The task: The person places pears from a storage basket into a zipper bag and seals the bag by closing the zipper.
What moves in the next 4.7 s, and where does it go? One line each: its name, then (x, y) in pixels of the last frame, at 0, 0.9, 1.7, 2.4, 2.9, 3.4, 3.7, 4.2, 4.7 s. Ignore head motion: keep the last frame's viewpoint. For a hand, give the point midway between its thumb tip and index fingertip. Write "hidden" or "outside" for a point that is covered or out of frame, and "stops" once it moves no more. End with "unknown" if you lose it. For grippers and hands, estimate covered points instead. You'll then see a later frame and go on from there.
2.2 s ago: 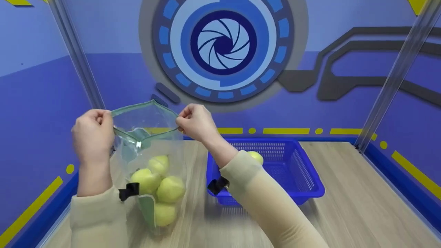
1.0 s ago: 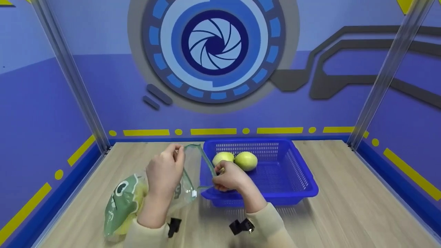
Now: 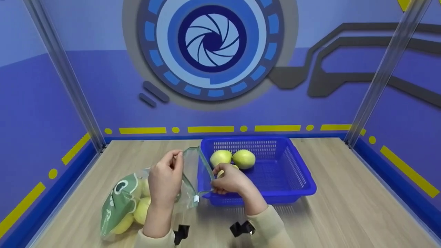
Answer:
right hand: (215, 183) (222, 170) (229, 152) (235, 142) (238, 144) (239, 154) (241, 160) stops

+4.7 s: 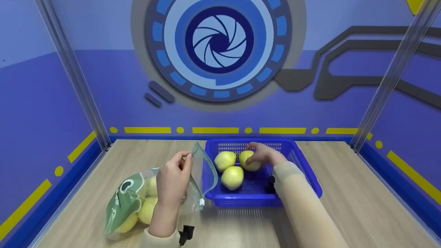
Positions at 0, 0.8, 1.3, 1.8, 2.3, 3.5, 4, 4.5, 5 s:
yellow-green pear: (249, 161) (243, 147) (239, 146) (232, 150) (223, 158) (203, 174) hidden hidden hidden
right hand: (248, 160) (242, 147) (239, 145) (233, 149) (226, 155) (201, 176) (200, 174) (202, 173) (205, 173)

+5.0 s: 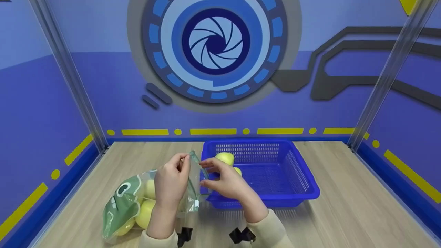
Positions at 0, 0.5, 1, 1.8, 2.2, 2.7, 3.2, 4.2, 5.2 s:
yellow-green pear: (236, 172) (236, 172) (236, 172) (236, 172) (236, 172) (236, 172) (236, 172) (228, 179) (231, 170)
right hand: (203, 174) (208, 173) (214, 170) (220, 166) (223, 161) (225, 158) (226, 167) (227, 182) (230, 172)

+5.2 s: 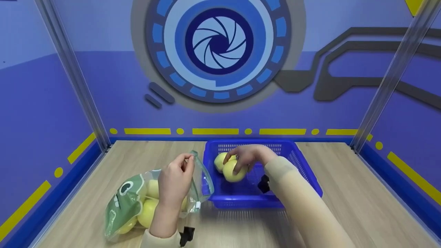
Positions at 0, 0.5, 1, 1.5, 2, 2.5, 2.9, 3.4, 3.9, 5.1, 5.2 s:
yellow-green pear: (234, 170) (231, 166) (232, 164) (231, 165) (217, 167) (208, 172) (204, 176) (204, 177) (194, 190) stops
right hand: (232, 172) (229, 167) (229, 164) (230, 162) (218, 164) (208, 169) (203, 173) (202, 174) (204, 173) (212, 171) (213, 171)

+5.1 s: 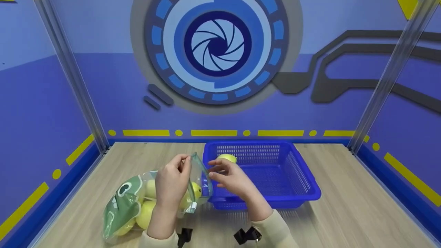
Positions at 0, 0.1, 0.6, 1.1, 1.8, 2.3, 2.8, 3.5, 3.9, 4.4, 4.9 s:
right hand: (211, 171) (212, 171) (215, 172) (220, 170) (224, 162) (227, 155) (226, 151) (224, 156) (223, 160) (223, 165) (222, 170)

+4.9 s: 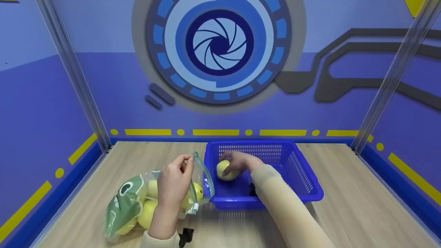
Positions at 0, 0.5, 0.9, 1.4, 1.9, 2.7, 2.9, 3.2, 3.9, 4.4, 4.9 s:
yellow-green pear: (227, 170) (230, 163) (229, 159) (228, 154) (224, 155) (221, 159) (218, 162) (211, 168) (193, 175) stops
left hand: (195, 162) (195, 162) (195, 162) (195, 163) (195, 162) (194, 162) (193, 162) (192, 161) (187, 158) stops
right hand: (224, 170) (226, 164) (227, 159) (224, 154) (221, 154) (220, 155) (218, 157) (211, 163) (196, 172) (210, 167) (212, 181)

